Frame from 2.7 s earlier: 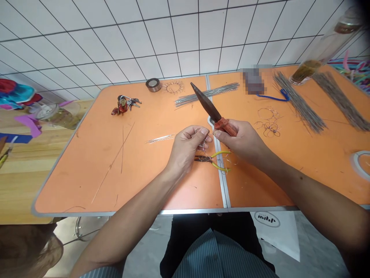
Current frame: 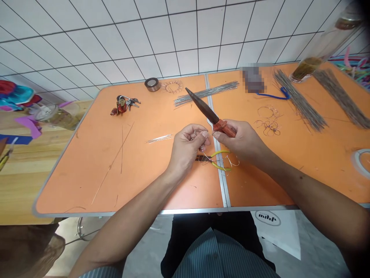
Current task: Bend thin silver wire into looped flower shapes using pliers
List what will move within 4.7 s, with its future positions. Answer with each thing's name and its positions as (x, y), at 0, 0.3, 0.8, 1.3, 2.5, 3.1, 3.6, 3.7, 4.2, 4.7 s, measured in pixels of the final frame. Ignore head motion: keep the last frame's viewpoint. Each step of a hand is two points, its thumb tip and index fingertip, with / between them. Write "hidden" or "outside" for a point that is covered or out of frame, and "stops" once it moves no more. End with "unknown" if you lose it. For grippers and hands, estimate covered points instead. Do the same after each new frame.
red-handled long-nose pliers: (218, 124) (222, 119) (232, 115) (220, 130) (219, 130) (219, 132) (221, 133) (221, 133) (219, 130) (219, 129)
looped silver wire flower: (217, 151) (216, 148) (210, 138) (198, 129) stops
left hand: (212, 130)/(206, 133) (212, 132)/(209, 136) (197, 119)/(192, 123) (185, 111)/(180, 117) (186, 112)/(184, 114) (187, 112)/(185, 113) (188, 115)/(188, 114) (187, 115)/(187, 114) (182, 111)/(182, 113) (183, 112)/(183, 113)
right hand: (214, 134)/(215, 135) (216, 130)/(218, 131) (228, 124)/(226, 129) (224, 136)/(229, 146) (220, 135)/(233, 145) (220, 139)/(231, 146) (219, 140)/(231, 145) (220, 139)/(231, 144) (221, 133)/(225, 140) (222, 132)/(229, 141)

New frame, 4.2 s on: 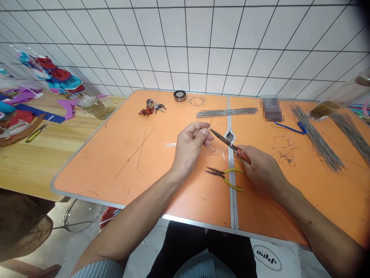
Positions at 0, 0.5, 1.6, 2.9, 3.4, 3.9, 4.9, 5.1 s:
red-handled long-nose pliers: (236, 150) (237, 149) (236, 149) (235, 152) (235, 152) (235, 152) (251, 145) (254, 145)
looped silver wire flower: (219, 143) (220, 143) (220, 145) (220, 149) (219, 144) (220, 144) (218, 150) (221, 158)
left hand: (212, 127)/(209, 128) (213, 128)/(211, 129) (216, 130)/(213, 129) (217, 134)/(217, 132) (213, 128)/(211, 128) (214, 129)/(212, 128) (218, 136)/(214, 134) (222, 143)/(218, 143)
right hand: (239, 153)/(241, 160) (240, 152)/(245, 162) (239, 152)/(239, 160) (233, 155)/(245, 164) (235, 156)/(238, 164) (234, 157)/(243, 167) (252, 149)/(255, 151) (252, 146)/(253, 143)

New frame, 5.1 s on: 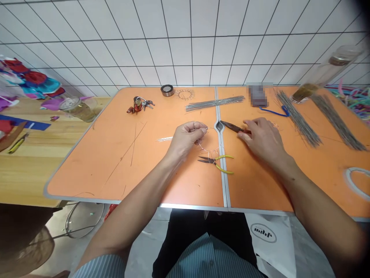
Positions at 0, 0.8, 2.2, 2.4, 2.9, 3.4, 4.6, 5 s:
looped silver wire flower: (210, 144) (215, 153) (215, 150) (214, 150) (214, 156) (204, 165) (205, 136) (204, 135)
left hand: (209, 130)/(206, 131) (215, 141)/(214, 140) (217, 132)/(215, 136) (217, 136)/(215, 138) (220, 133)/(211, 142) (211, 145)/(204, 154) (197, 120)/(197, 122) (195, 115)/(194, 118)
right hand: (239, 131)/(240, 129) (222, 140)/(222, 144) (224, 142)/(223, 145) (223, 140)/(221, 143) (224, 143)/(222, 144) (216, 154)/(215, 159) (206, 120)/(208, 122) (207, 123)/(208, 128)

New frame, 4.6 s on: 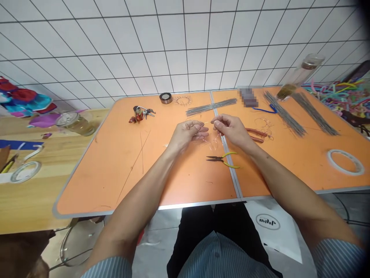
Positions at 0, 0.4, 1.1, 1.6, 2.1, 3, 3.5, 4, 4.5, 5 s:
left hand: (204, 124)/(203, 126) (202, 120)/(200, 122) (204, 124)/(200, 123) (203, 125)/(200, 125) (199, 124)/(197, 124) (206, 126)/(204, 128) (209, 127)/(207, 132) (209, 127)/(206, 130) (209, 127)/(206, 130) (210, 128)/(209, 131)
right hand: (212, 123)/(212, 125) (215, 126)/(214, 130) (214, 132)/(212, 130) (214, 132)/(213, 127) (209, 136)/(213, 130) (217, 128)/(217, 130) (216, 130)/(216, 132) stops

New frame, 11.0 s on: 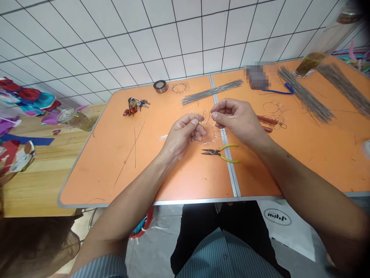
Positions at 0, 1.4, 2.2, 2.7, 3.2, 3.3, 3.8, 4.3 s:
left hand: (202, 118)/(202, 121) (201, 118)/(202, 122) (201, 117)/(201, 122) (201, 117)/(201, 122) (201, 118)/(202, 122) (201, 118)/(202, 122) (207, 128)/(202, 126) (207, 127)/(202, 130)
right hand: (209, 115)/(213, 114) (209, 120)/(211, 122) (210, 121)/(211, 123) stops

